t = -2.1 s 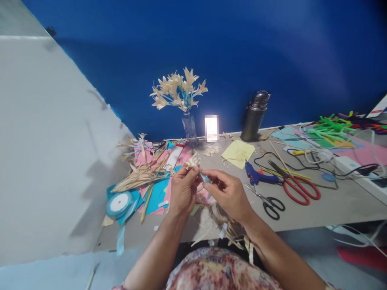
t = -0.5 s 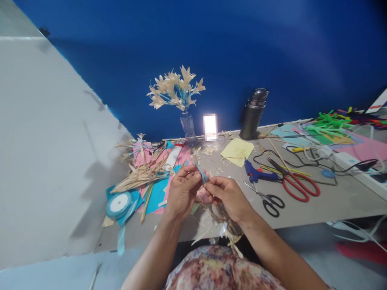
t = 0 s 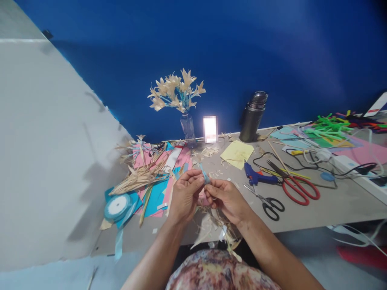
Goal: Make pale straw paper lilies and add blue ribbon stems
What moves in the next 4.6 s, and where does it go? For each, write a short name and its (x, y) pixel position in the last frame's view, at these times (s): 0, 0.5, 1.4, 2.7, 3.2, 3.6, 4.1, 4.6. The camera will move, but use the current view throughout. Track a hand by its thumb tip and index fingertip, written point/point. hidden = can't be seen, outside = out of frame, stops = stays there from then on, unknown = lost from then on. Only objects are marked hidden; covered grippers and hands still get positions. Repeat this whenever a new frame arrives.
pale straw lily with blue ribbon stem: (204, 173) (207, 174) (220, 183) (213, 174) (216, 162) (231, 153) (236, 155) (235, 155)
blue hot glue gun: (256, 177) (256, 177) (256, 177) (256, 177) (256, 174) (269, 166) (262, 170) (262, 170)
left hand: (205, 179)/(199, 174) (210, 180)/(200, 173) (222, 192)/(214, 181) (217, 181)/(210, 186) (220, 164)/(214, 167) (234, 157)/(230, 162) (238, 160)/(234, 164) (237, 160)/(233, 166)
right hand: (204, 187)/(206, 193) (206, 187)/(206, 194) (222, 177)/(223, 180) (266, 176)/(262, 175) (264, 179)/(258, 173) (262, 179)/(255, 172) (255, 182)/(251, 178) (256, 182)/(255, 180)

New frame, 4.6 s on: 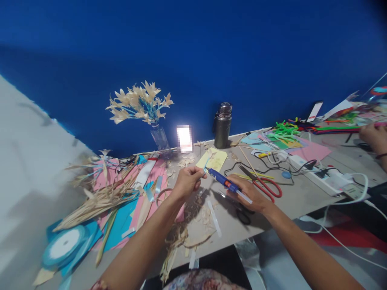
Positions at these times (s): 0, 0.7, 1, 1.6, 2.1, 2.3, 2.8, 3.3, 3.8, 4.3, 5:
pale straw lily with blue ribbon stem: (206, 166) (205, 166) (208, 168) (216, 181) (218, 186) (218, 185) (216, 185) (214, 182) (217, 184) (214, 193) (209, 191)
blue hot glue gun: (224, 181) (222, 181) (222, 181) hidden hidden hidden (212, 179) stops
left hand: (207, 171)/(204, 177) (208, 172)/(204, 178) (210, 174)/(206, 180) (218, 187)/(213, 190) (214, 195)/(216, 195) (219, 196)/(212, 194) (215, 192)/(207, 199) (203, 190)/(206, 198) (206, 196)/(211, 197) (212, 200)/(205, 206) (206, 198)/(203, 207)

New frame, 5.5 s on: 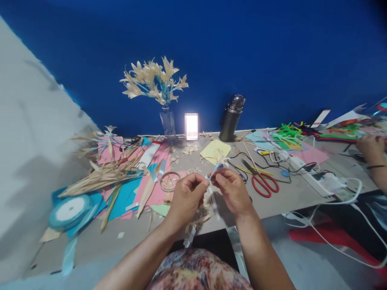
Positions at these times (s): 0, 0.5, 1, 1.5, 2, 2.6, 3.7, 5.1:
pale straw lily with blue ribbon stem: (215, 172) (216, 174) (220, 184) (211, 175) (217, 176) stops
left hand: (210, 181)/(206, 190) (206, 184)/(208, 192) (218, 193)/(214, 199) (208, 185)/(204, 193) (214, 191)/(209, 199) (210, 191)/(205, 197) (210, 193)/(207, 197) (211, 197)/(209, 201)
right hand: (215, 177)/(213, 175) (213, 177)/(216, 177) (224, 180)/(224, 180) (218, 179)/(213, 178) (216, 177)/(217, 178) (216, 182)/(210, 181) (211, 185)/(207, 185) (211, 188)/(208, 191)

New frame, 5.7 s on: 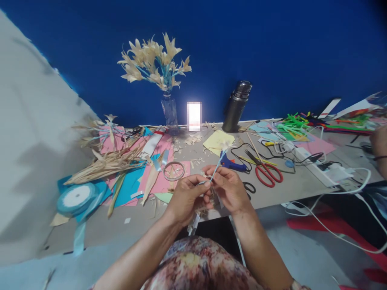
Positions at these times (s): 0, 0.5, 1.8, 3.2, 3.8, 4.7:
pale straw lily with blue ribbon stem: (219, 164) (222, 167) (208, 181) (215, 197) (202, 175) (215, 144)
left hand: (215, 184)/(209, 188) (214, 185)/(210, 189) (204, 208)/(199, 209) (202, 223)/(205, 220) (195, 195)/(188, 195) (209, 139)/(208, 140)
right hand: (213, 177)/(210, 177) (214, 177)/(210, 181) (205, 193)/(201, 194) (207, 213)/(203, 212) (218, 181)/(215, 182) (237, 166)/(233, 160)

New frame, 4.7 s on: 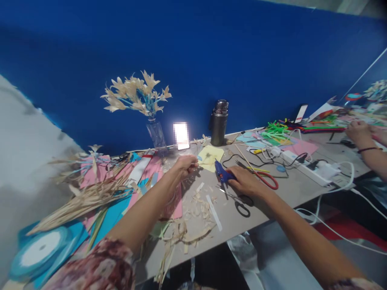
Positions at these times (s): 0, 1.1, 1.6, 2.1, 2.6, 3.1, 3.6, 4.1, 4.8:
pale straw lily with blue ribbon stem: (204, 160) (212, 152) (214, 153) (207, 149) (219, 163) (222, 166) (225, 167) (227, 163) (234, 162)
blue hot glue gun: (223, 175) (229, 172) (228, 173) (220, 172) (216, 167) stops
left hand: (198, 155)/(198, 157) (209, 164)/(205, 164) (209, 166)/(205, 166) (202, 170)/(198, 171) (207, 184)/(204, 186) (210, 187)/(208, 188) (212, 195)/(211, 189) (212, 189)/(210, 188) (212, 183)/(213, 179)
right hand: (230, 180)/(226, 174) (235, 183)/(225, 182) (235, 185)/(228, 185) (224, 178)/(222, 174) (213, 174)/(209, 172) (213, 178)/(210, 175) (213, 176)/(213, 179) (212, 172)/(214, 178) (216, 169)/(217, 176)

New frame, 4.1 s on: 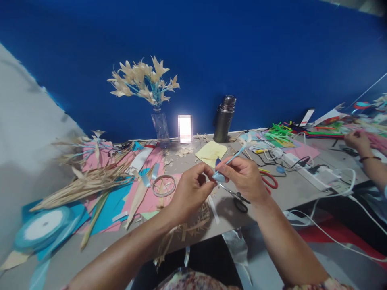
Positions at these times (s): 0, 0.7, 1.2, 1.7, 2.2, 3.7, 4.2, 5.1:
pale straw lily with blue ribbon stem: (232, 158) (239, 158) (239, 162) (237, 169) (229, 163) (224, 163) (217, 164) (222, 168)
left hand: (214, 182)/(213, 181) (215, 177)/(216, 173) (209, 173)/(211, 174) (211, 172)/(205, 177) (209, 174)/(202, 180) (201, 177)/(196, 183) (198, 179)/(191, 185) (204, 194)/(203, 196)
right hand: (218, 166)/(218, 172) (221, 163)/(221, 171) (220, 165)/(217, 173) (223, 179)/(216, 181) (221, 168)/(220, 170) (211, 173)/(212, 175) (208, 172)/(207, 174) (211, 176)/(210, 179)

